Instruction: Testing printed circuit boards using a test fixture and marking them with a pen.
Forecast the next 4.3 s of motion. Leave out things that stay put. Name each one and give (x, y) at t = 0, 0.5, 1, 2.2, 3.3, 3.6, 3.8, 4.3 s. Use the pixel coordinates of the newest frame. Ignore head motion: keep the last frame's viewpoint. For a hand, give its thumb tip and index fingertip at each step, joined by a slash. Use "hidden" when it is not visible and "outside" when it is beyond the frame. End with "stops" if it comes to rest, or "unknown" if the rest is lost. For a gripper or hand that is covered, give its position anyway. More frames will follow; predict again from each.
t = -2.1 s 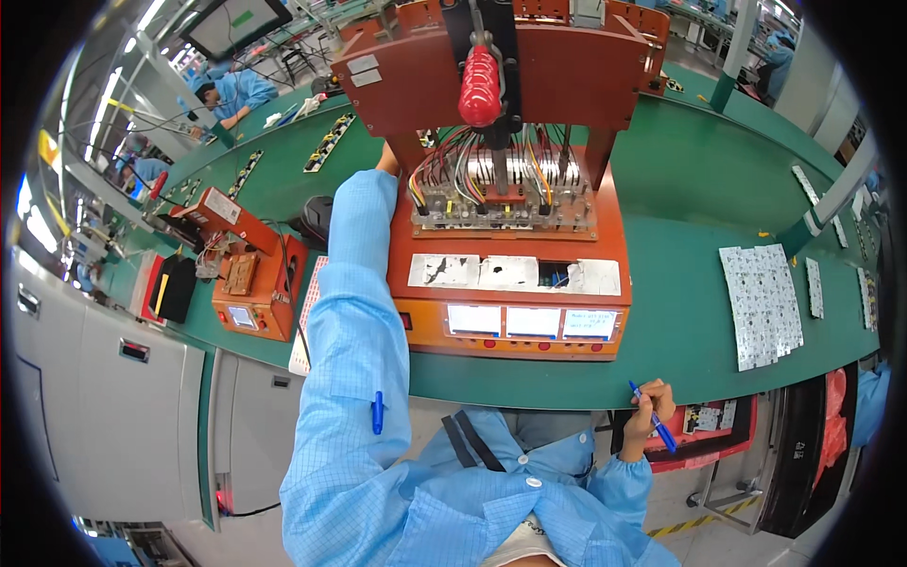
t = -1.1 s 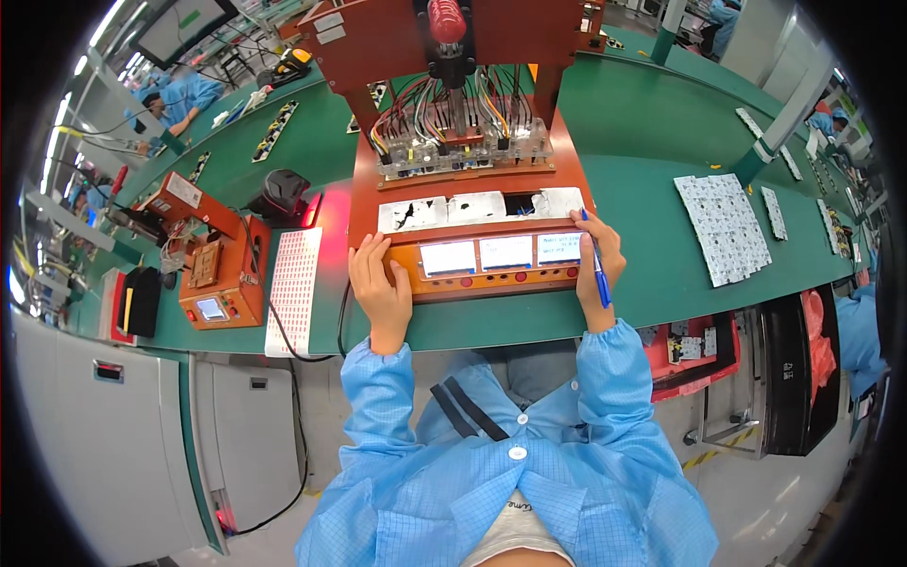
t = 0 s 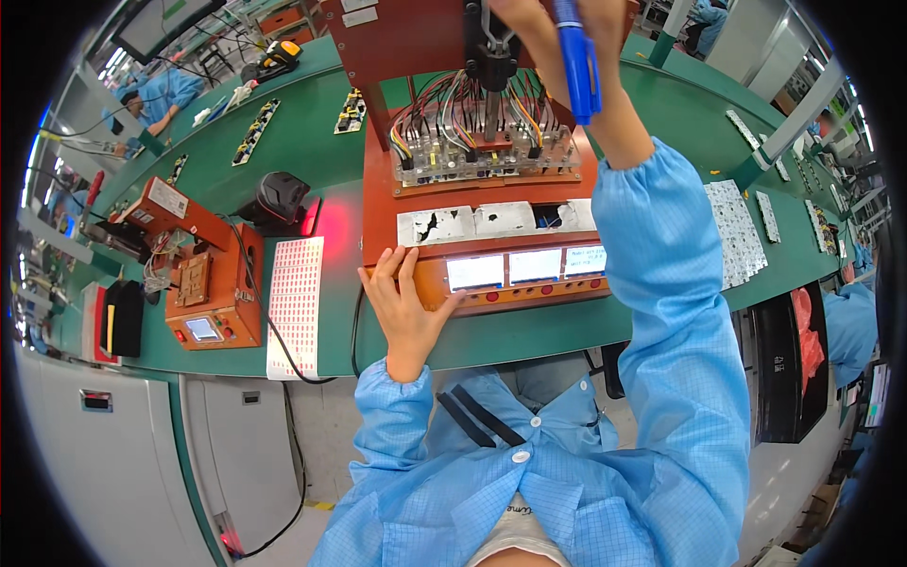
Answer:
blue pen: (575, 60) (539, 80) hidden (583, 284) (714, 289) (675, 249) (653, 250) (602, 280)
short circuit board panel with yellow components: hidden (449, 159) (449, 159) (486, 228) (507, 312) (512, 335) stops
long circuit board panel with yellow components: (707, 237) (707, 237) (707, 237) (707, 237) (658, 251) (570, 276) (508, 234) (501, 231)
left hand: (457, 291)/(413, 249) (458, 293)/(415, 253) (460, 291)/(418, 253) (443, 289)/(405, 240) (574, 333)/(606, 301) (530, 286)/(567, 245) (488, 270)/(497, 223) (436, 275)/(401, 247)
right hand: outside outside/(527, 20) outside (565, 269)/(576, 278) (687, 279)/(678, 284) (642, 239)/(644, 255) (626, 225)/(635, 236) (583, 264)/(597, 259)

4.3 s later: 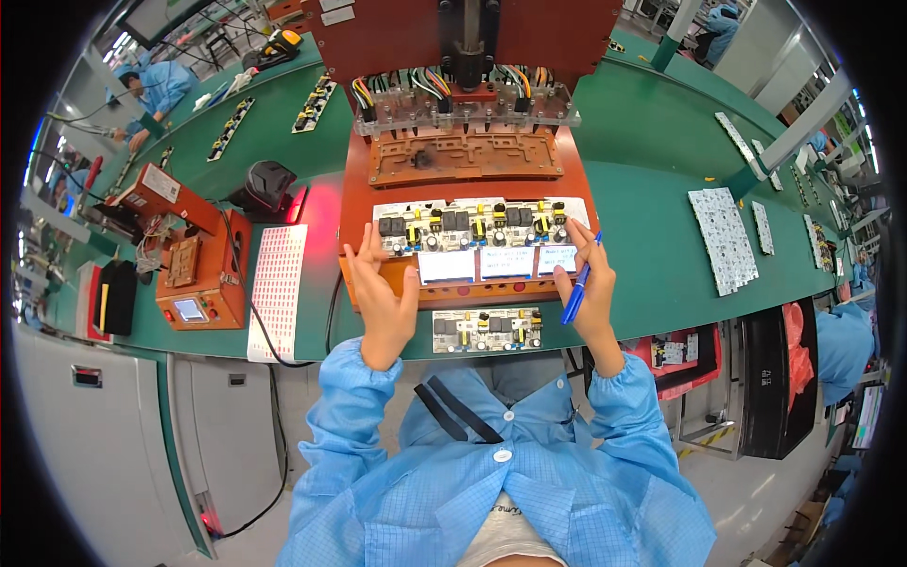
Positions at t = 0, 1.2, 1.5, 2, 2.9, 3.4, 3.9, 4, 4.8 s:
blue pen: (581, 281) (576, 191) (567, 131) (477, 326) (543, 338) (614, 332) (643, 334) stops
short circuit board panel with yellow components: (486, 330) (486, 330) (486, 330) (486, 330) (480, 333) (483, 337) (302, 238) (310, 238) (323, 200)
long circuit board panel with yellow components: (478, 225) (467, 162) stops
left hand: (413, 266)/(380, 237) (385, 335)/(362, 329) (404, 352)/(393, 345) (433, 367)/(432, 363) (450, 359)/(454, 319) (442, 372)/(441, 335) (315, 279)/(286, 279) (318, 277)/(290, 276) (329, 234)/(303, 234)

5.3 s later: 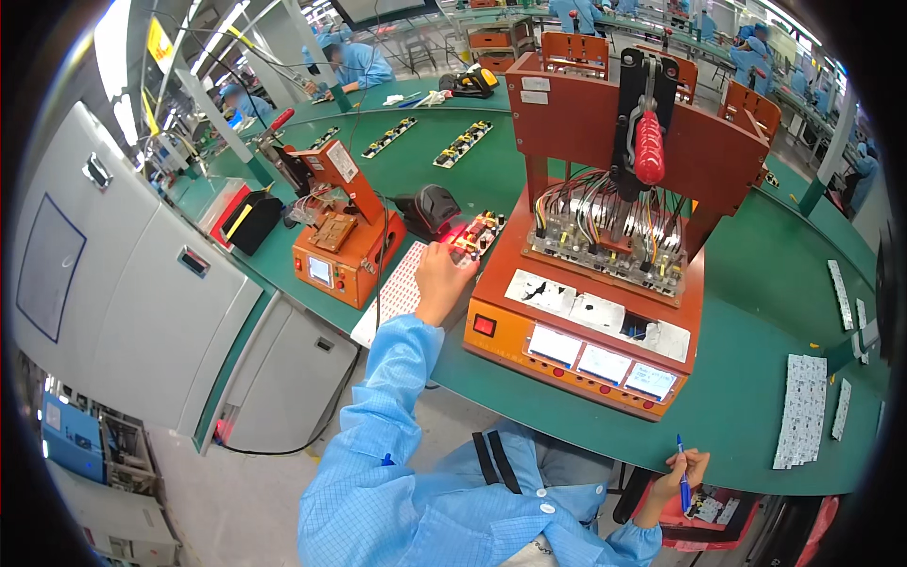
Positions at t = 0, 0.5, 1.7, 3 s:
blue pen: (683, 475) (677, 484) (666, 402) hidden
short circuit board panel with yellow components: (478, 237) (509, 174) (513, 201) (513, 201)
left hand: (473, 264)/(451, 251) (517, 183)/(492, 173) (677, 200)/(683, 155) (678, 196)/(682, 153)
right hand: (684, 455)/(685, 459) (683, 465)/(680, 470) (664, 384)/(670, 378) unknown

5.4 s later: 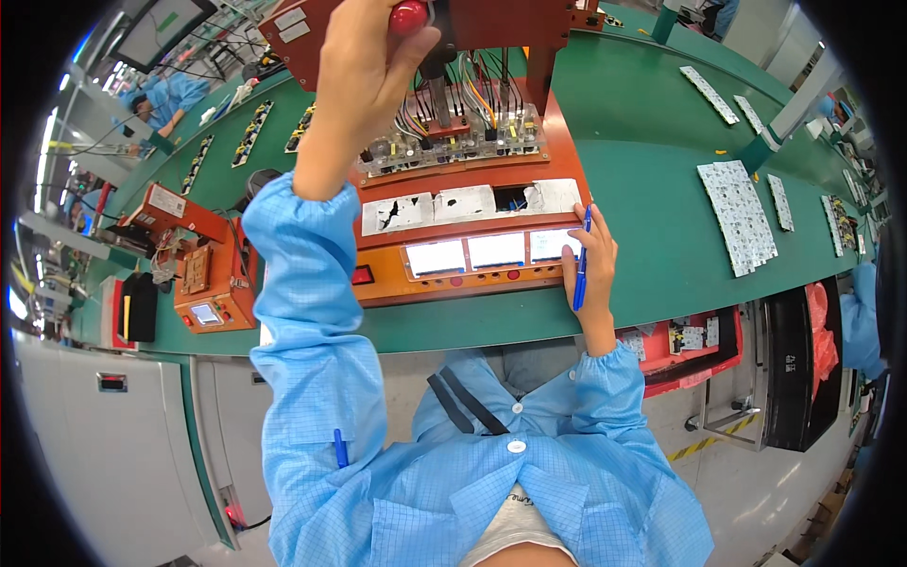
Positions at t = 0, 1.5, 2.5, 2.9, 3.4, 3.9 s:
blue pen: (582, 259) (576, 153) (718, 245) (726, 256) (618, 258) (596, 255)
long circuit board panel with yellow components: (453, 153) (448, 133) (487, 318) stops
long circuit board panel with yellow components: (726, 218) (726, 218) (726, 222) (699, 219) (525, 274) (478, 215)
left hand: (431, 21)/outside (373, 177)/(352, 165) (398, 345)/(379, 335) (467, 321)/(468, 306) (519, 289)/(553, 262) (447, 253)/(421, 206)
right hand: (569, 244)/(572, 235) (544, 151)/(558, 139) (714, 237)/(728, 231) (706, 239)/(720, 243) (577, 263)/(591, 263) (575, 240)/(593, 236)

